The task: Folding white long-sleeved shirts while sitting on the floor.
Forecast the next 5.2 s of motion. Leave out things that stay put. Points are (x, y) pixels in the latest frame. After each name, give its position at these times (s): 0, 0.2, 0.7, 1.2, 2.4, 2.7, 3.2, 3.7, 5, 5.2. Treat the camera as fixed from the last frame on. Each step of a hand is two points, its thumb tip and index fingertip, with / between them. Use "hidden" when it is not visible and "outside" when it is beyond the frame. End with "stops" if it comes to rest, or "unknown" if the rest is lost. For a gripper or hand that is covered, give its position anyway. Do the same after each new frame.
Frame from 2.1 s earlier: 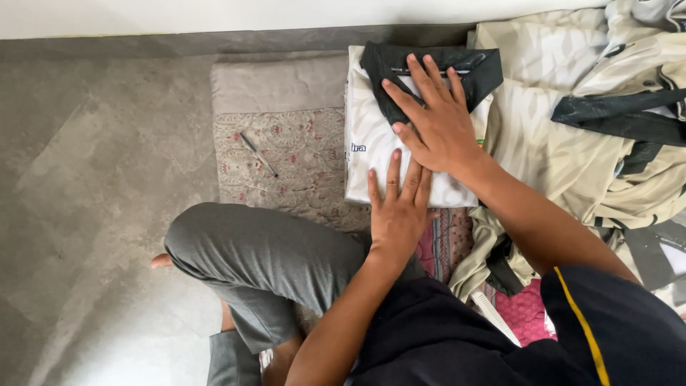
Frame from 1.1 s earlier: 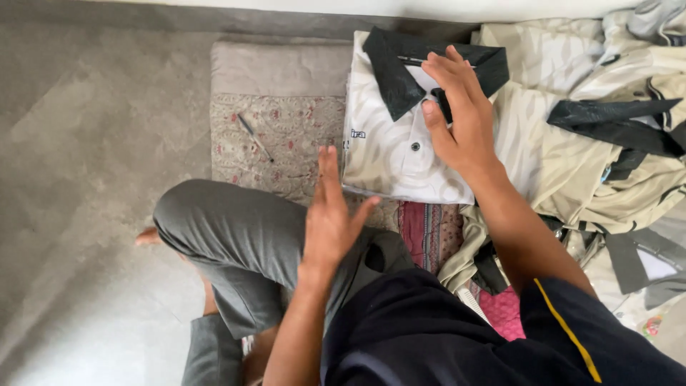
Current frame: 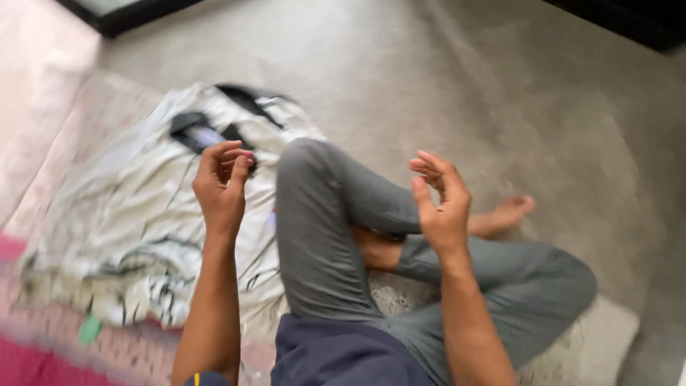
white long-sleeved shirt with black collar: (166, 209) (166, 209) (166, 209) (205, 200) (176, 272) (200, 270) (199, 289) (172, 305) outside outside
left hand: (244, 155)/(239, 143) (278, 185)/(258, 159) (314, 216)/(286, 198) (324, 250)/(319, 248) (284, 240)/(289, 241) (290, 245)/(284, 254) (280, 310)/(286, 304) (303, 290)/(288, 294) (535, 115)/(524, 115) (548, 128)/(534, 97)
right hand: (415, 178)/(420, 154) (331, 169)/(333, 136) (309, 212)/(303, 184) (335, 219)/(330, 222) (322, 204)/(301, 180) (337, 210)/(345, 170) (335, 213)/(321, 196) (322, 160)/(292, 144) outside outside

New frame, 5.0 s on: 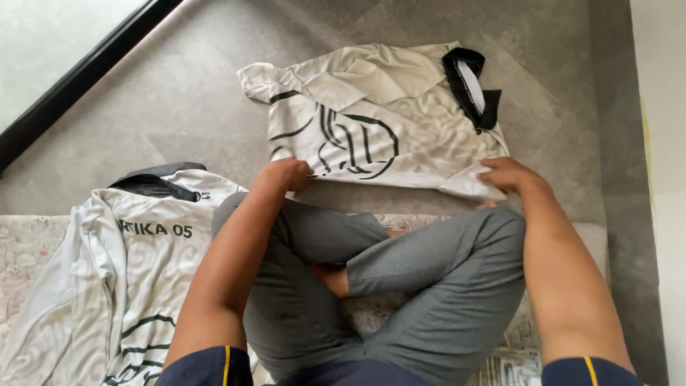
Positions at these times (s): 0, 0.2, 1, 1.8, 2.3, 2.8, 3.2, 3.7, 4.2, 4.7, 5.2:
white long-sleeved shirt with black collar: (381, 123) (375, 125) (378, 119) (381, 109) (380, 103) (370, 111) (368, 111) (366, 124) (379, 130) stops
left hand: (306, 180)/(303, 179) (316, 189)/(308, 164) (328, 169)/(298, 135) (410, 133)/(424, 99) (353, 26)/(352, 3) (249, 39)/(234, 25) (323, 115)/(303, 70) (323, 189)/(327, 164) (332, 189)/(337, 175) (315, 182)/(318, 174) (278, 151)/(286, 143)
right hand: (477, 180)/(479, 167) (469, 164)/(479, 146) (436, 169)/(462, 137) (433, 175)/(464, 131) (433, 172)/(460, 129) (432, 179)/(460, 132) (432, 177)/(461, 132) (431, 187)/(460, 141) (440, 180)/(457, 149) (438, 211)/(444, 187) (488, 165)/(483, 160)

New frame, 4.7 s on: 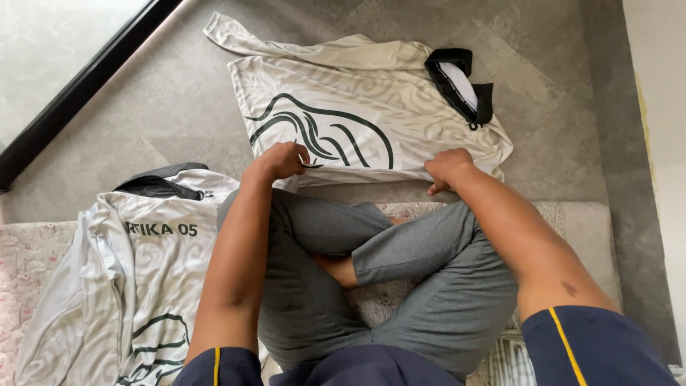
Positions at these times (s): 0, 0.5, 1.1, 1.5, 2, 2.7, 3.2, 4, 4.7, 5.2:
white long-sleeved shirt with black collar: (367, 118) (362, 118) (371, 103) (364, 102) (347, 128) (348, 122) (346, 115) stops
left hand: (302, 172)/(305, 165) (264, 143)/(271, 135) (241, 110)/(239, 109) (244, 119)/(246, 120) (264, 169)/(254, 165) (276, 154)/(251, 134) (273, 151)/(248, 137) (272, 150)/(252, 136) (247, 177)/(261, 169) (245, 180)/(257, 174)
right hand: (429, 196)/(434, 173) (475, 147)/(470, 142) (532, 122)/(537, 111) (538, 97)/(511, 97) (453, 147)/(460, 147) (465, 113)/(479, 97) (466, 127)/(485, 127) (475, 125)/(486, 116) (485, 94)/(480, 90) (461, 119)/(475, 117)

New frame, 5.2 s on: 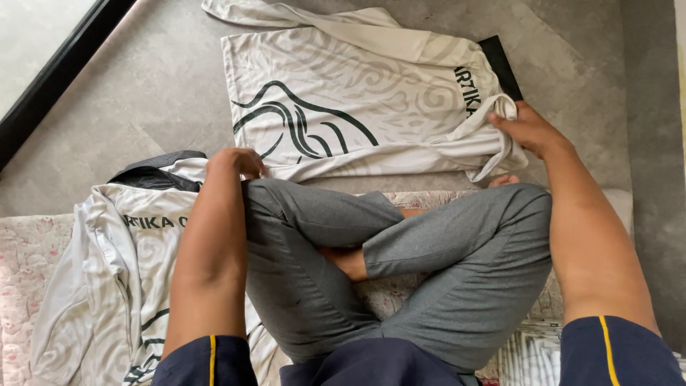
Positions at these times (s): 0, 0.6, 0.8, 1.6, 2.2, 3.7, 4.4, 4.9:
left hand: (251, 182)/(263, 173) (248, 150)/(246, 141) (243, 148)/(249, 141) (261, 154)/(257, 151) (257, 133)/(251, 143) (250, 140)/(246, 134) (245, 127)/(238, 127) (268, 140)/(259, 128)
right hand: (490, 113)/(504, 110) (510, 110)/(522, 89) (513, 111)/(526, 76) (511, 109)/(520, 85) (507, 109)/(513, 87) (477, 124)/(484, 110) (495, 127)/(503, 105) (512, 139)/(525, 144)

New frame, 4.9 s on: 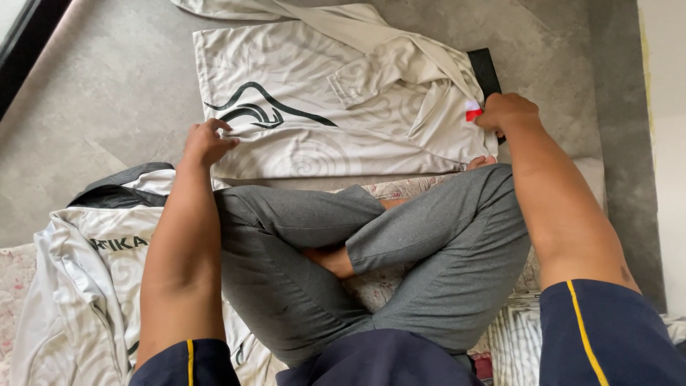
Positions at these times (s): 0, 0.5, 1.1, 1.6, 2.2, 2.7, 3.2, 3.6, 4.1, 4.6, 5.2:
white long-sleeved shirt with black collar: (343, 102) (342, 104) (334, 90) (336, 94) (339, 95) (344, 87) (343, 87) (331, 80) (335, 77) (334, 79) (331, 70)
left hand: (238, 143)/(228, 131) (246, 118)/(223, 95) (237, 98)/(199, 62) (247, 106)/(212, 69) (270, 130)/(249, 97) (237, 140)/(231, 111) (234, 140)/(229, 124) (217, 126)/(212, 122) (220, 118)/(212, 105) (222, 123)/(219, 114) (194, 111)/(187, 109)
right hand: (482, 123)/(495, 127) (467, 86)/(458, 69) (491, 32)/(484, 20) (446, 65)/(458, 55) (460, 77)/(476, 60) (451, 101)/(456, 94) (462, 85)/(463, 87) (449, 77)/(454, 63) (455, 70)/(453, 58) (452, 87)/(450, 74) (452, 62)/(451, 36)

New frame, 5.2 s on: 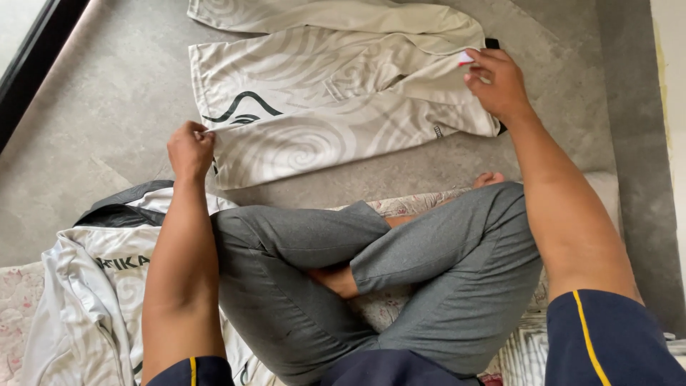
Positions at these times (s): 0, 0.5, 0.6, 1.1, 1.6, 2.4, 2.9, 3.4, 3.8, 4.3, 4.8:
left hand: (209, 135)/(202, 133) (224, 179)/(213, 172) (225, 187)/(214, 176) (215, 182)/(207, 175) (215, 189)/(209, 182) (224, 168)/(214, 187) (225, 195)/(216, 189) (220, 184)/(210, 184) (218, 183)/(210, 184) (216, 191)/(213, 193) (211, 184)/(198, 172)
right hand: (469, 80)/(468, 54) (485, 136)/(496, 121) (490, 141)/(498, 126) (496, 129)/(505, 125) (499, 132)/(509, 132) (510, 123)/(517, 123) (502, 125)/(506, 113) (501, 143)/(509, 134) (496, 145)/(499, 141) (496, 145)/(504, 137) (512, 130)/(497, 122)

